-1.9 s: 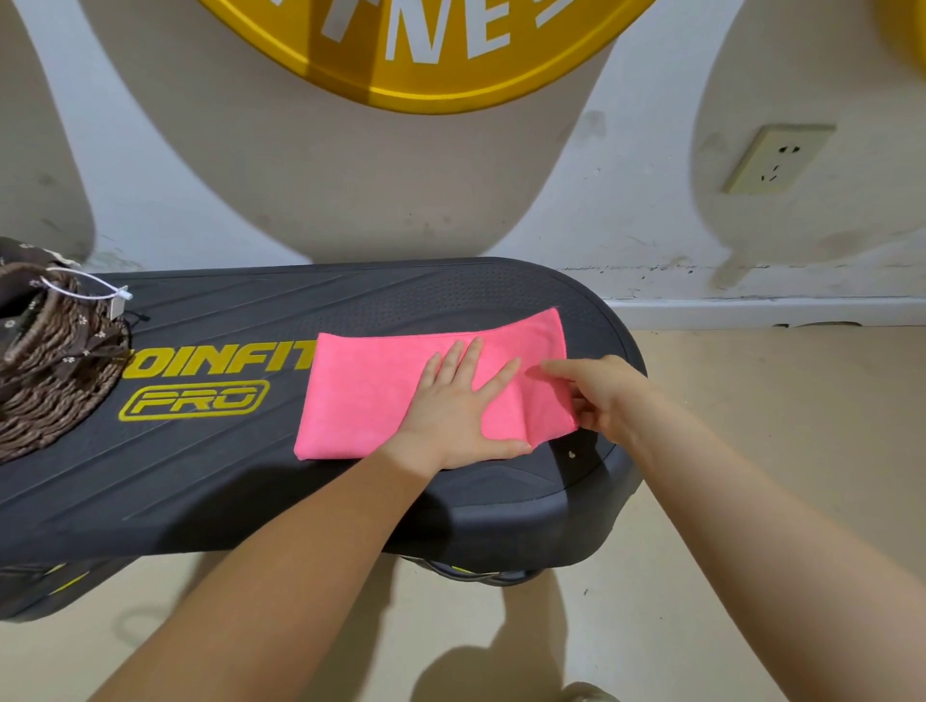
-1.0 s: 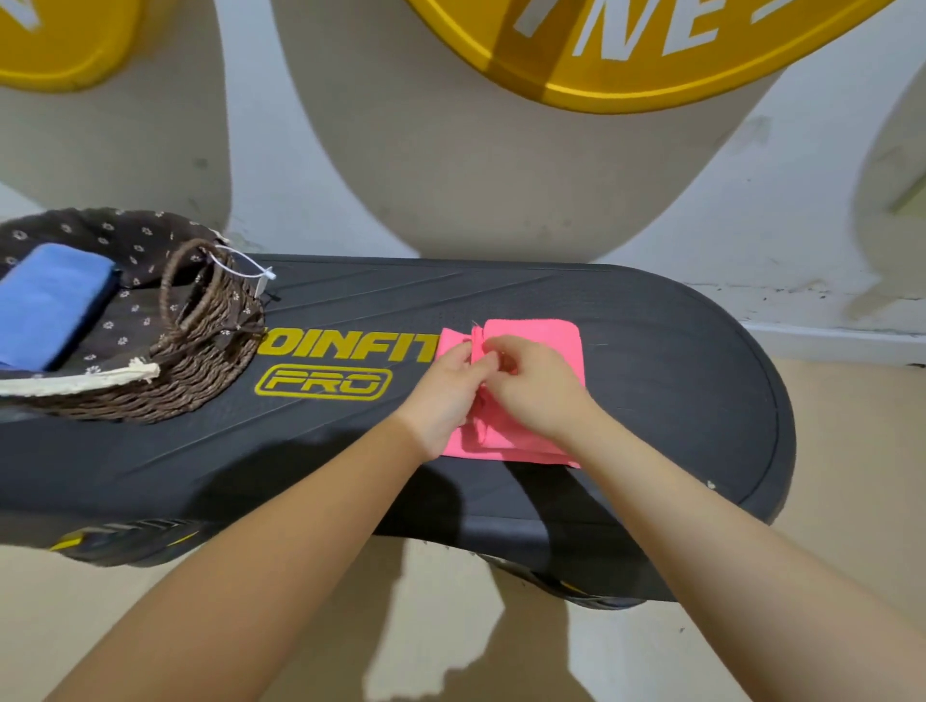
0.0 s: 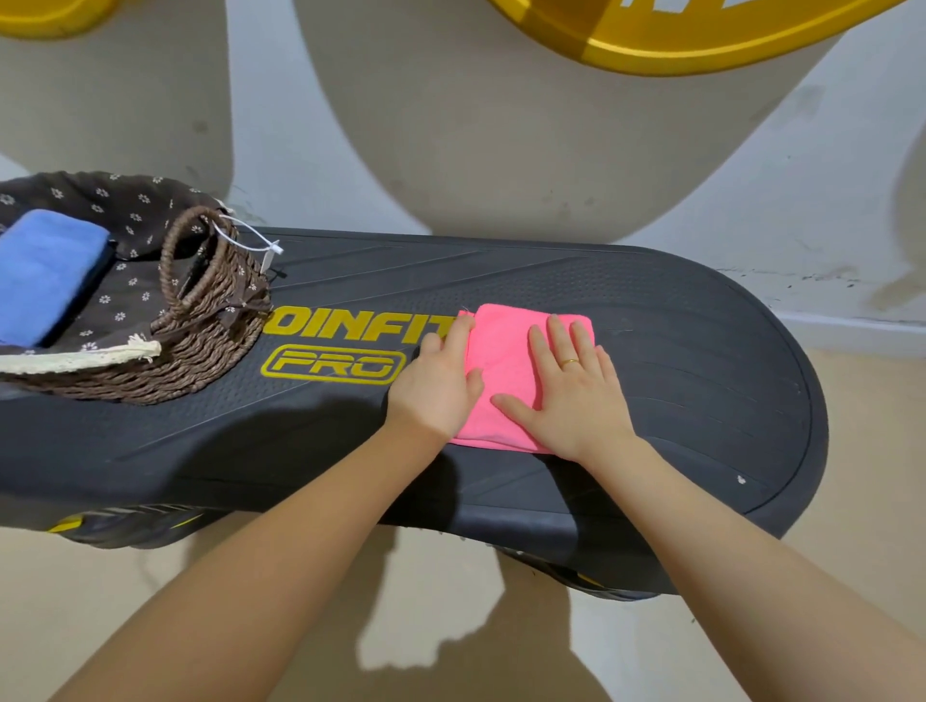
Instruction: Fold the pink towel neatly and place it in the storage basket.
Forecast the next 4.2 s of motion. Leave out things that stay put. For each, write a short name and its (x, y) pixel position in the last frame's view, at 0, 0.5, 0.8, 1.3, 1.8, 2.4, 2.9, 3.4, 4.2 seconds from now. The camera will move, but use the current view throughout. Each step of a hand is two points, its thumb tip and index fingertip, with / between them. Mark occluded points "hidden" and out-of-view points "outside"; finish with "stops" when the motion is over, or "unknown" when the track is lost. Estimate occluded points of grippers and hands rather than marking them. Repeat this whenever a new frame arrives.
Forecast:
pink towel: (521, 376) (527, 383) (534, 385) (540, 385) (490, 371) (463, 373) (471, 371) (464, 376) outside
left hand: (477, 366)/(468, 312) (527, 398)/(523, 336) (535, 412)/(531, 337) (547, 439)/(538, 327) (466, 395)/(462, 397) (449, 359)/(464, 319) (466, 367)/(466, 307) (461, 425)/(462, 310) (160, 297)/(125, 238)
right hand: (494, 389)/(537, 318) (491, 430)/(547, 320) (596, 364)/(627, 310) (572, 381)/(581, 383) (475, 351)/(498, 336) (474, 368)/(481, 318) (467, 345)/(493, 295) (456, 406)/(509, 361) (218, 228)/(160, 121)

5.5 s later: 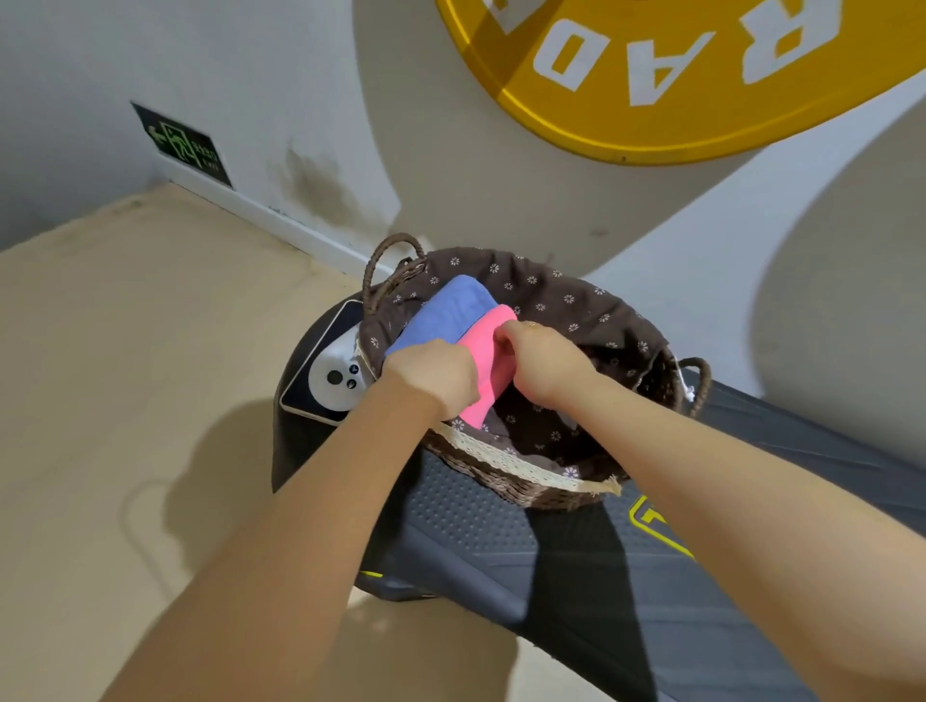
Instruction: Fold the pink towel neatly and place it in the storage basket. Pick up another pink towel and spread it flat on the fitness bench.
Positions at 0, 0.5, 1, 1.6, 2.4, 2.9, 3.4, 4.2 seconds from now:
left hand: (466, 378)/(455, 381) (664, 336)/(638, 369) outside unknown
right hand: (524, 357)/(499, 342) (740, 331)/(700, 331) outside unknown

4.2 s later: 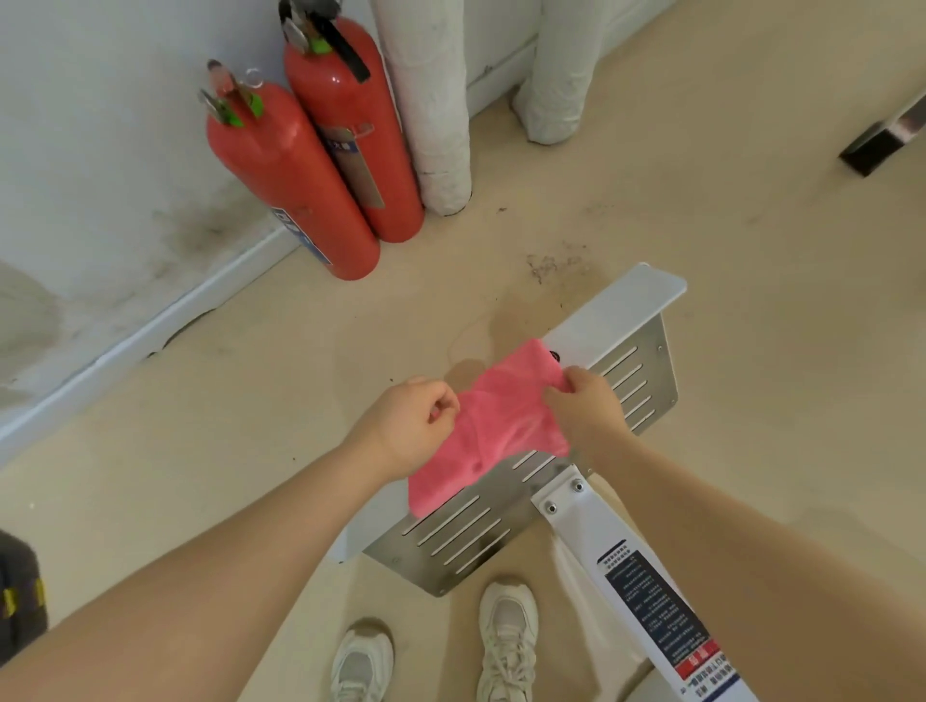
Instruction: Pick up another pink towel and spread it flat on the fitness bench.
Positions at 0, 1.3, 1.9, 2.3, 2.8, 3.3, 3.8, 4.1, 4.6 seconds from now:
pink towel: (492, 421) hidden hidden hidden outside outside outside outside outside

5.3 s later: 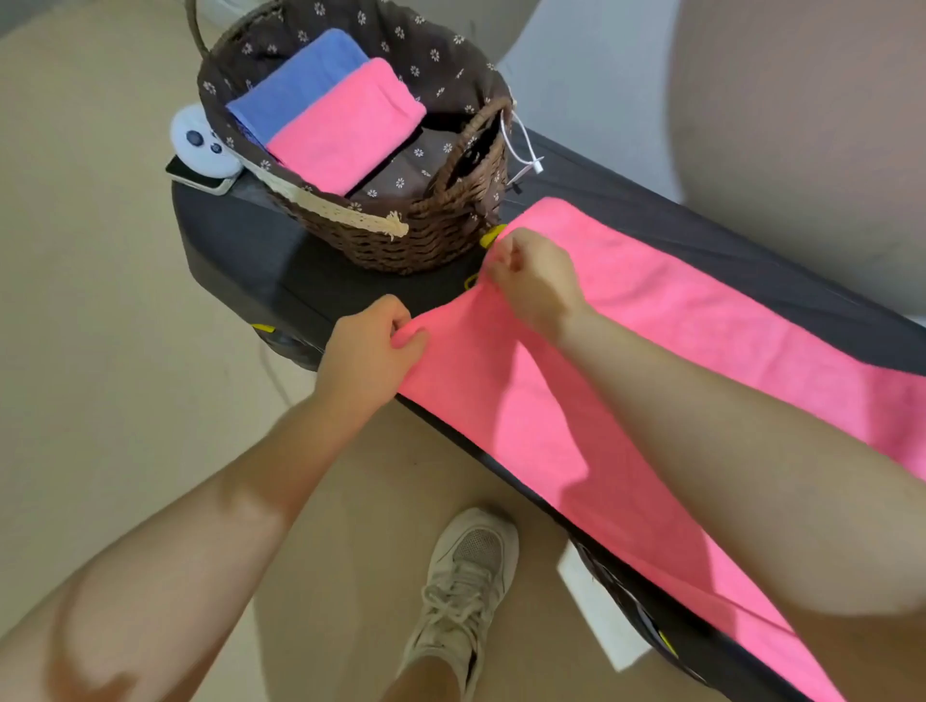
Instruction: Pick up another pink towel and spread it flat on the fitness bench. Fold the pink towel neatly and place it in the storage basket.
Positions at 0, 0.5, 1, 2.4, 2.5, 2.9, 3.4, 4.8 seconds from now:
pink towel: (666, 427) (701, 455) (671, 425) (778, 503) (779, 501) (755, 489) (758, 499) (657, 458)
left hand: (420, 327)/(402, 332) (620, 373)/(616, 361) (875, 479)/(898, 416) outside outside outside (856, 636)/(897, 536) (481, 298)/(463, 299)
right hand: (498, 263)/(494, 268) (775, 353)/(768, 346) outside outside outside outside outside (629, 263)/(623, 253)

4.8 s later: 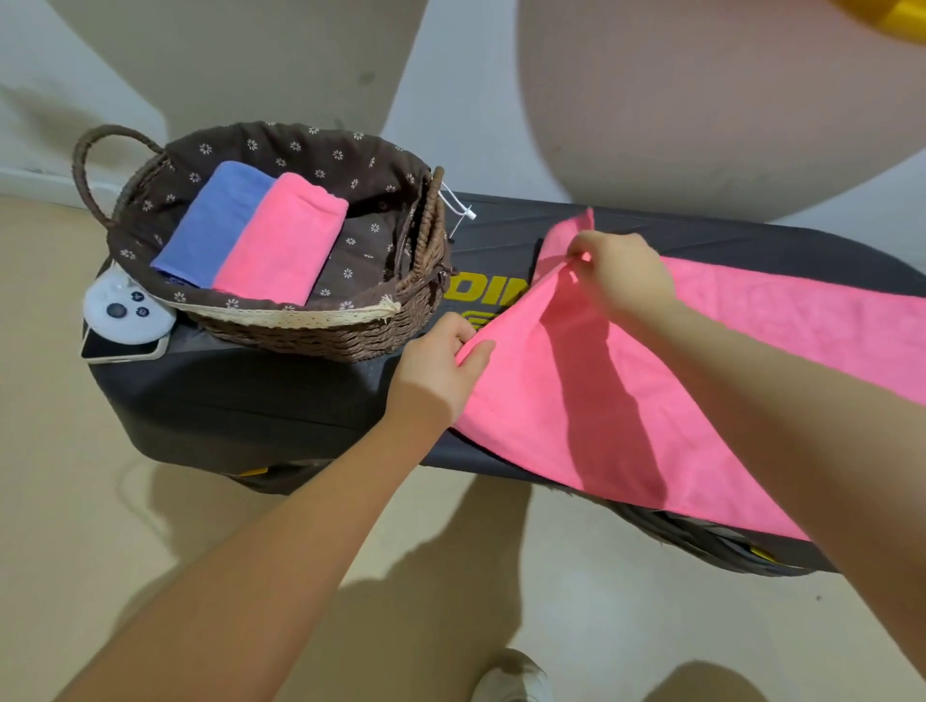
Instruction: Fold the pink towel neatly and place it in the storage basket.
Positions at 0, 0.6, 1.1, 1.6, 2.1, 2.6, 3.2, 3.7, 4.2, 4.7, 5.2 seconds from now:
pink towel: (702, 398) (637, 377) (732, 383) (778, 393) (785, 408) (762, 413) (751, 399) (719, 378) (725, 371) (776, 368) (796, 382)
left hand: (486, 339)/(472, 347) (398, 255)/(386, 275) (713, 364)/(719, 367) outside outside (717, 254)/(729, 238) (703, 230)/(663, 222) (645, 220)/(618, 220) (648, 226)/(627, 193) (731, 438)/(673, 403) (628, 454)/(651, 436)
right hand: (584, 260)/(571, 256) (487, 149)/(473, 159) (751, 281)/(715, 233) (894, 329)/(871, 280) (919, 339)/(897, 289) (902, 311)/(900, 316) (922, 314)/(901, 328) (834, 254)/(830, 252) (851, 243)/(847, 264) (886, 371)/(891, 396) (921, 428)/outside

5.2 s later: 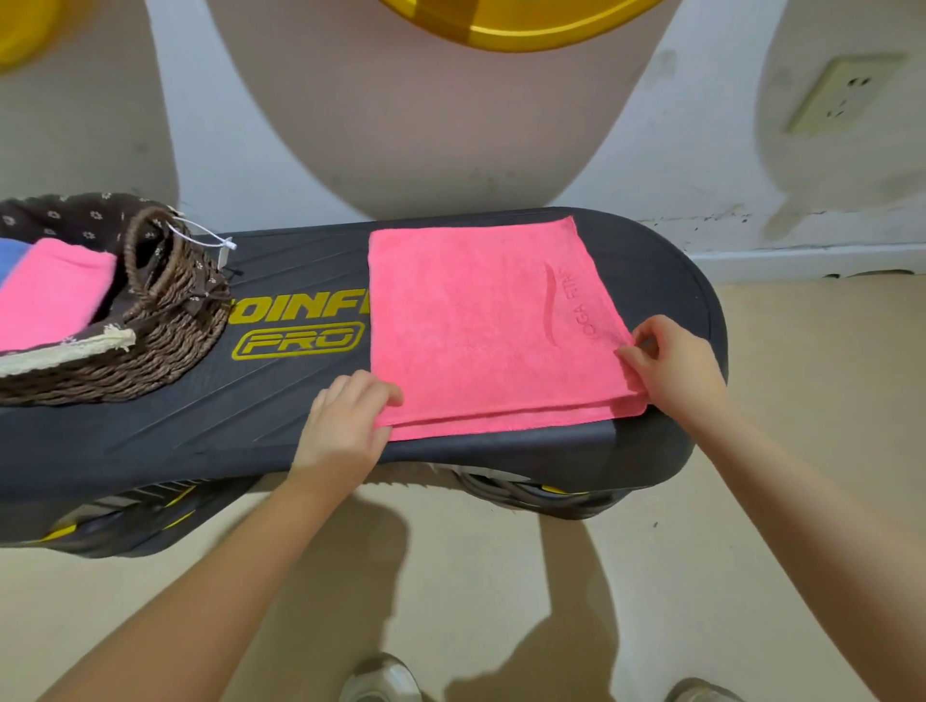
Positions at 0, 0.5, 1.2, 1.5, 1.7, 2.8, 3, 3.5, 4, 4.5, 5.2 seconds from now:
pink towel: (495, 326) (499, 332) (498, 335) (503, 328) (503, 323) (505, 373) (501, 364) (492, 353) (492, 351) (497, 350) (488, 355)
left hand: (382, 422)/(398, 401) (427, 394)/(415, 411) (420, 456)/(421, 388) (397, 417)/(399, 408) (390, 388)/(399, 396) (345, 367)/(353, 391) (346, 337)/(360, 356) (348, 302)/(359, 318) (397, 311)/(377, 287) (438, 380)/(395, 376) (380, 316)/(375, 278)
right hand: (620, 343)/(634, 347) (592, 341)/(607, 331) (589, 377)/(592, 340) (498, 399)/(503, 376) (486, 424)/(503, 388) (631, 342)/(635, 359) (608, 295)/(608, 313) (594, 270)/(593, 280) (586, 270)/(591, 272) (590, 268)/(601, 273) (547, 272)/(566, 255)

